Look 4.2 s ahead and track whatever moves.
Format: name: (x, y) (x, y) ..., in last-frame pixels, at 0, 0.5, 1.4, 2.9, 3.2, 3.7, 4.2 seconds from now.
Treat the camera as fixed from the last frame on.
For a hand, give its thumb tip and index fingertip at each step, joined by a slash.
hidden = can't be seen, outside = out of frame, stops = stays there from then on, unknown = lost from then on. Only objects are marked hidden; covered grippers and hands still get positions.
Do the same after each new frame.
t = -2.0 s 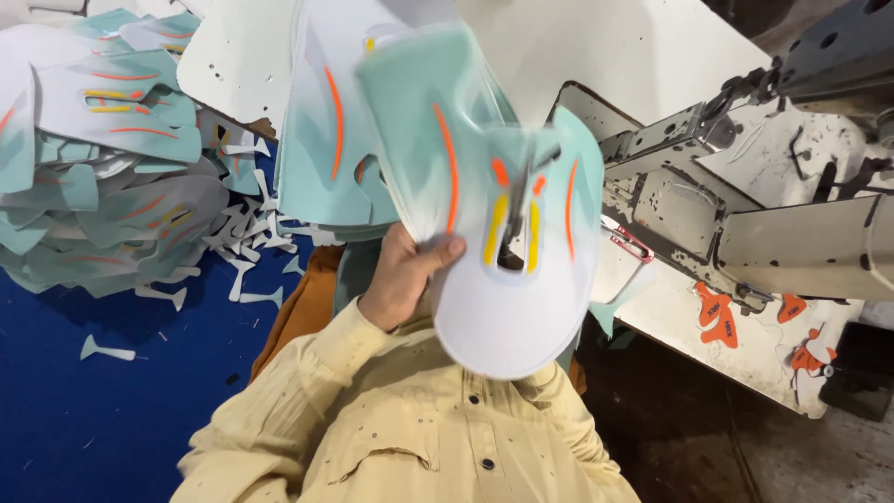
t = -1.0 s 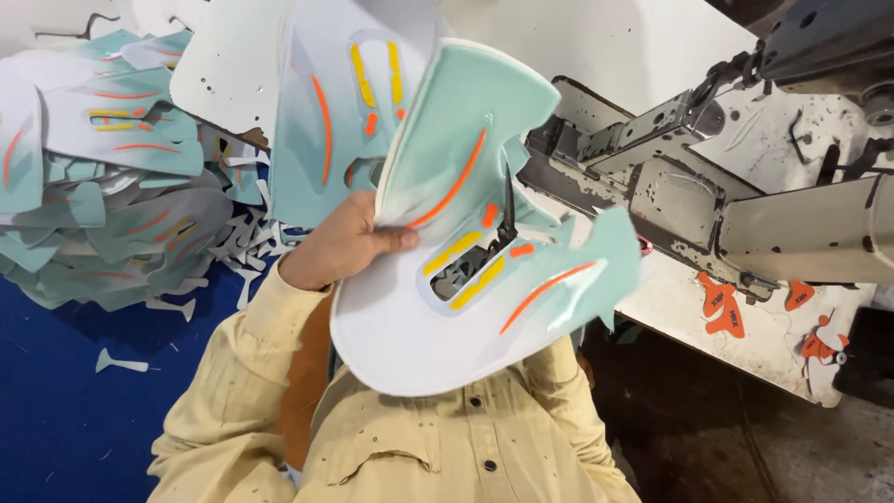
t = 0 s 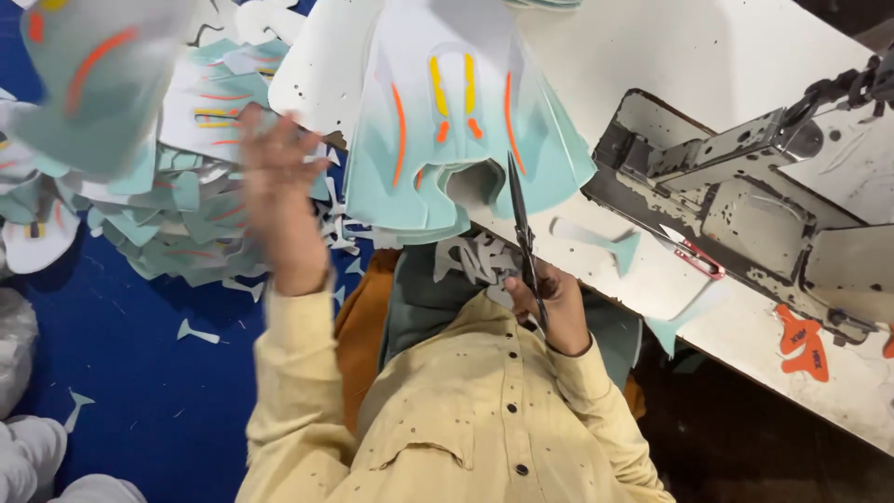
black scissors: (525, 238) (553, 251) (546, 233) (537, 252) (537, 254) (540, 257) (545, 266)
white and mint shoe upper: (95, 70) (205, 121) stops
white and mint shoe upper: (454, 98) (486, 99) (490, 131) (536, 162) (535, 173) (537, 183) (538, 201)
left hand: (285, 152)/(243, 108) (424, 151)/(373, 111) (469, 215)/(470, 198) (466, 186)/(463, 141) (469, 193)/(467, 146) (484, 173)/(482, 133) (499, 176)/(495, 141)
right hand: (509, 283)/(518, 290) (527, 293)/(528, 299) (527, 304)/(511, 284) (519, 303)/(525, 300) (517, 299)/(523, 305) (519, 294)/(521, 305) (532, 301)/(514, 303)

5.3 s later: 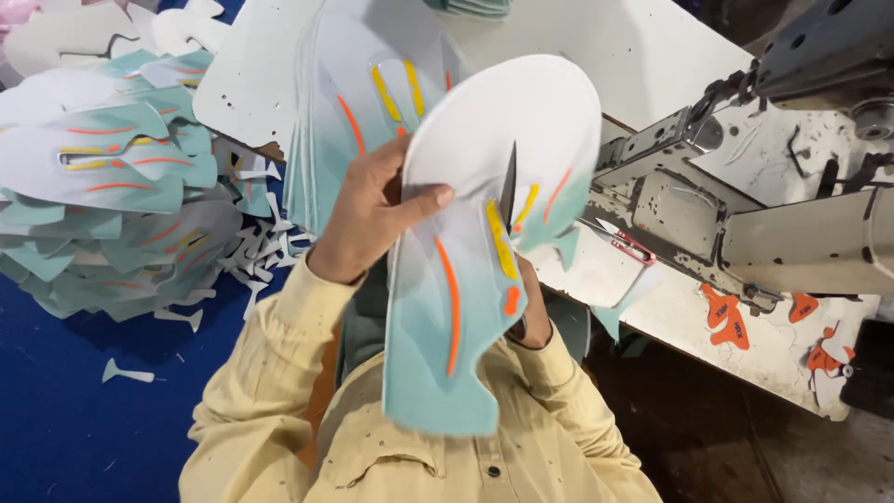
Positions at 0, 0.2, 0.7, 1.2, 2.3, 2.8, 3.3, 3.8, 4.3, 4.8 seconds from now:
black scissors: (508, 203) (510, 185) (519, 178) (517, 191) hidden hidden hidden (513, 221) (506, 227) hidden
white and mint shoe upper: (492, 217) (506, 213) (544, 190) (549, 200) (522, 165) (512, 188) (507, 228) (489, 251) (475, 252) (411, 204)
left hand: (448, 192)/(449, 148) (448, 210)/(446, 162) (458, 224)/(452, 166) (461, 224)/(455, 176) (472, 218)/(470, 192) (470, 214)/(473, 188) (464, 231)/(470, 214) (443, 236)/(455, 204) (437, 235)/(449, 197) (341, 216)/(327, 179)
right hand: (489, 291)/(491, 256) (482, 284)/(477, 265) (480, 283)/(476, 294) (486, 292)/(485, 288) unknown

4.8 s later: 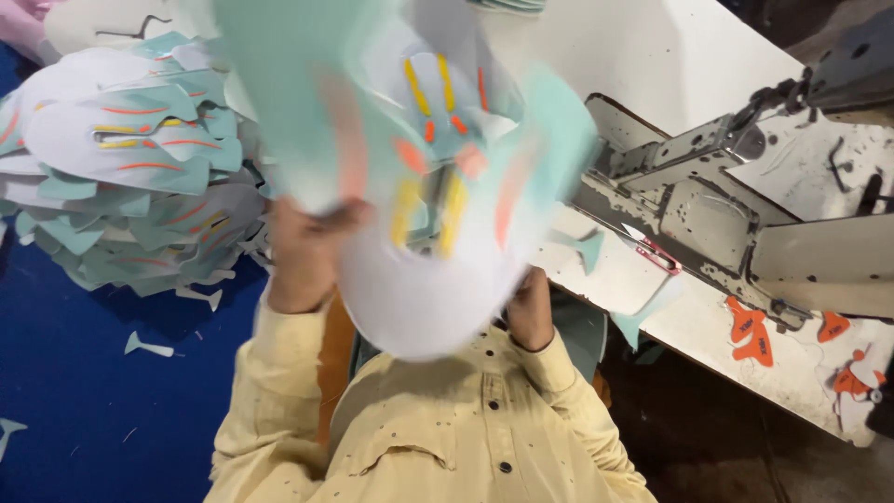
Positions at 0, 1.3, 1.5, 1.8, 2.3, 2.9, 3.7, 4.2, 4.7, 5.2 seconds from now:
black scissors: hidden (535, 260) (494, 221) (515, 216) (511, 231) (514, 250) (513, 251) (511, 254) (509, 261) (511, 270)
white and mint shoe upper: (426, 203) (82, 104) stops
white and mint shoe upper: (430, 84) (469, 92) (416, 76) (453, 117) (458, 132) (499, 148) (506, 166) (506, 175) (503, 193) (501, 211)
left hand: (354, 212)/(342, 174) (411, 156)/(379, 115) (405, 183)/(393, 150) (440, 217)/(452, 197) (444, 214)/(440, 191) (439, 190)/(432, 153) (446, 200)/(441, 173) (446, 208)/(442, 181) (450, 221)/(452, 195) (472, 191)/(467, 140)
right hand: (481, 279)/(488, 264) (501, 291)/(501, 290) (483, 303)/(476, 289) (477, 305)/(467, 284) (485, 300)/(482, 281) (497, 304)/(503, 310) (504, 301)/(497, 305) (495, 301)/(497, 306) (489, 296)/(499, 312) (495, 301)/(483, 296)

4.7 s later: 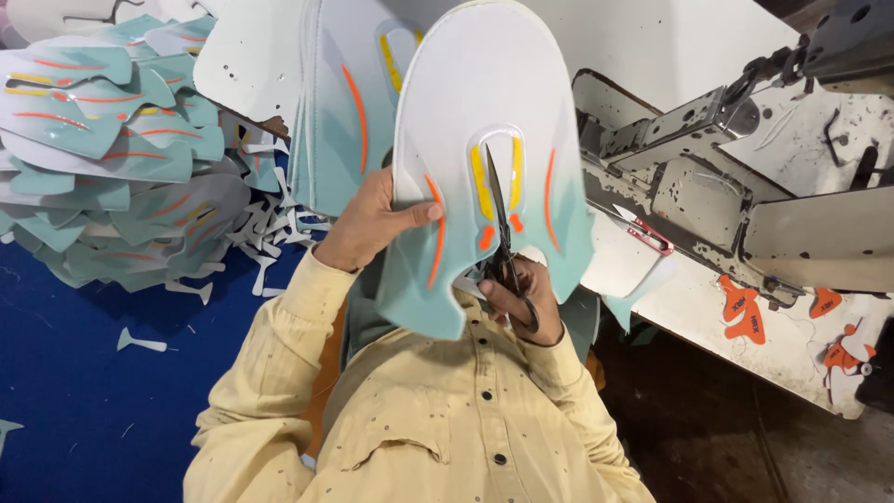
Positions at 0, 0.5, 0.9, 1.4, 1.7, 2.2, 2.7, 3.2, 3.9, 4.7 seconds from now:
black scissors: (504, 249) (506, 258) (504, 257) (504, 257) (507, 252) (512, 200) (504, 169) (503, 166) (488, 189) (506, 180)
white and mint shoe upper: (496, 179) (496, 198) (493, 200) (491, 196) (495, 212) (506, 215) (509, 196) (523, 179) (522, 189) (504, 163)
left hand: (441, 210)/(443, 183) (463, 178)/(456, 125) (459, 179)/(453, 129) (461, 175)/(450, 120) (466, 191)/(461, 139) (446, 181)/(452, 153) (427, 194)/(430, 157) (429, 204)/(425, 157) (444, 187)/(443, 134) (461, 198)/(458, 173)
right hand: (484, 285)/(496, 301) (491, 290)/(478, 285) (488, 294)/(484, 293) (485, 295)/(479, 284) (484, 294)/(481, 280) (491, 278)/(486, 260) (496, 274)/(497, 247) (489, 272)/(488, 256) (488, 293)/(485, 280) (510, 289)/(508, 279)

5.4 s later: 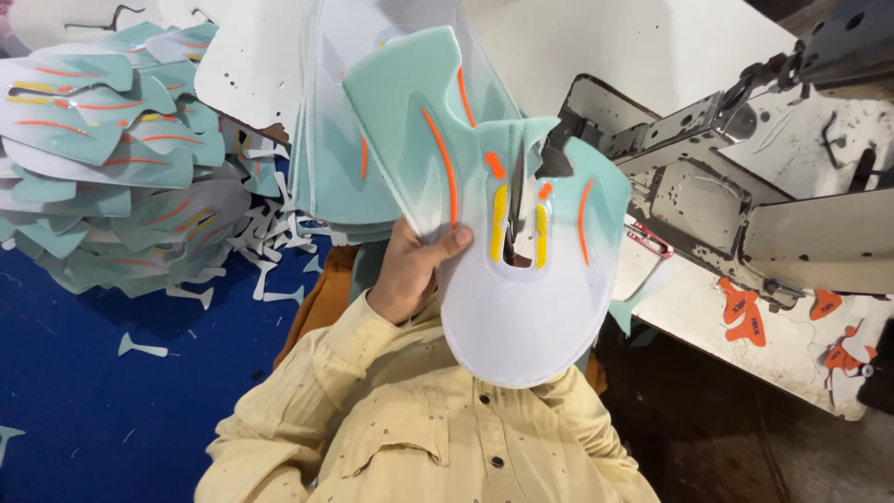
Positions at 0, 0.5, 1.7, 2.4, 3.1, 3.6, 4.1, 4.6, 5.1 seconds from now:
black scissors: (515, 203) (516, 216) (493, 220) (508, 253) (495, 200) (502, 208) (502, 234) (507, 244) (500, 244)
white and mint shoe upper: (506, 217) (501, 237) (51, 83) (85, 103) stops
white and mint shoe upper: (342, 105) (342, 105) (404, 83) (402, 89) (430, 103) (443, 124) (464, 134) (490, 149) (491, 165)
left hand: (466, 234)/(467, 206) (452, 237)/(459, 215) (358, 135)/(280, 85) (361, 186)/(344, 164) (423, 198)/(423, 177) (434, 209)/(432, 187) (424, 199)/(427, 183) (436, 190)/(430, 177) (434, 200)/(431, 188)
right hand: (521, 299)/(521, 288) (517, 288)/(517, 278) (476, 265)/(483, 281) (485, 289)/(485, 284) (469, 293)/(457, 271) (482, 295)/(475, 287) (498, 303)/(486, 294) (493, 296)/(500, 301) (487, 293)/(494, 300)

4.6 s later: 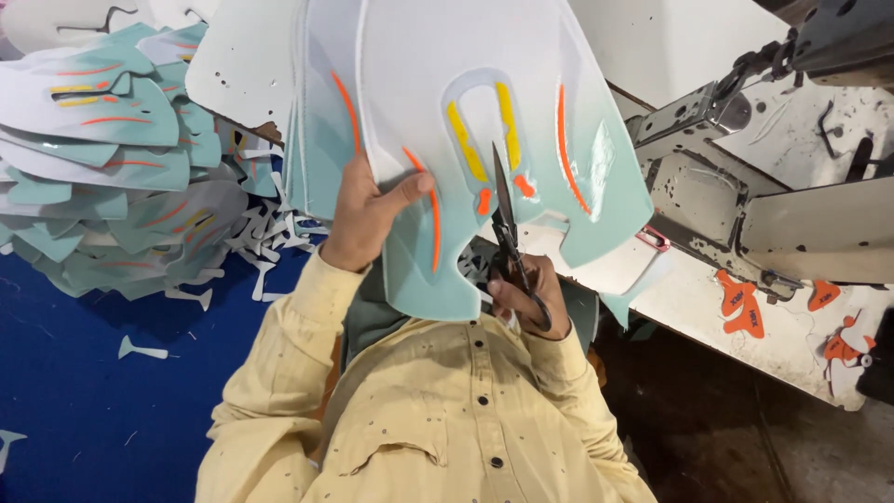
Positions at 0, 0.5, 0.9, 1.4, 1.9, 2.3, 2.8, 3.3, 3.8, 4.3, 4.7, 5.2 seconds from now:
black scissors: (506, 235) (499, 235) (496, 234) (489, 244) (492, 245) (494, 247) (506, 196) (498, 167) (493, 172) (492, 185) (497, 183) (501, 164)
white and mint shoe upper: (485, 137) (486, 154) (482, 161) (476, 178) (478, 180) (473, 187) (496, 214) (499, 199) (507, 194) (517, 194) (524, 183) (506, 142)
left hand: (431, 181)/(425, 167) (430, 191)/(426, 179) (429, 187)/(427, 167) (437, 167)/(426, 104) (439, 173)/(425, 114) (438, 155)/(430, 118) (456, 185)/(449, 150) (427, 194)/(412, 140) (420, 200)/(413, 162) (425, 199)/(417, 156) (438, 200)/(439, 152) (443, 175)/(445, 150)
right hand: (493, 287)/(500, 293) (486, 285)/(494, 291) (481, 277)/(496, 294) (480, 285)/(474, 295) (471, 279)/(477, 290) (475, 280)/(476, 292) (489, 282)/(492, 257) (480, 268)/(468, 243) (472, 273)/(466, 268) (489, 271)/(478, 269) (482, 286)/(481, 259) (485, 275)/(483, 251)

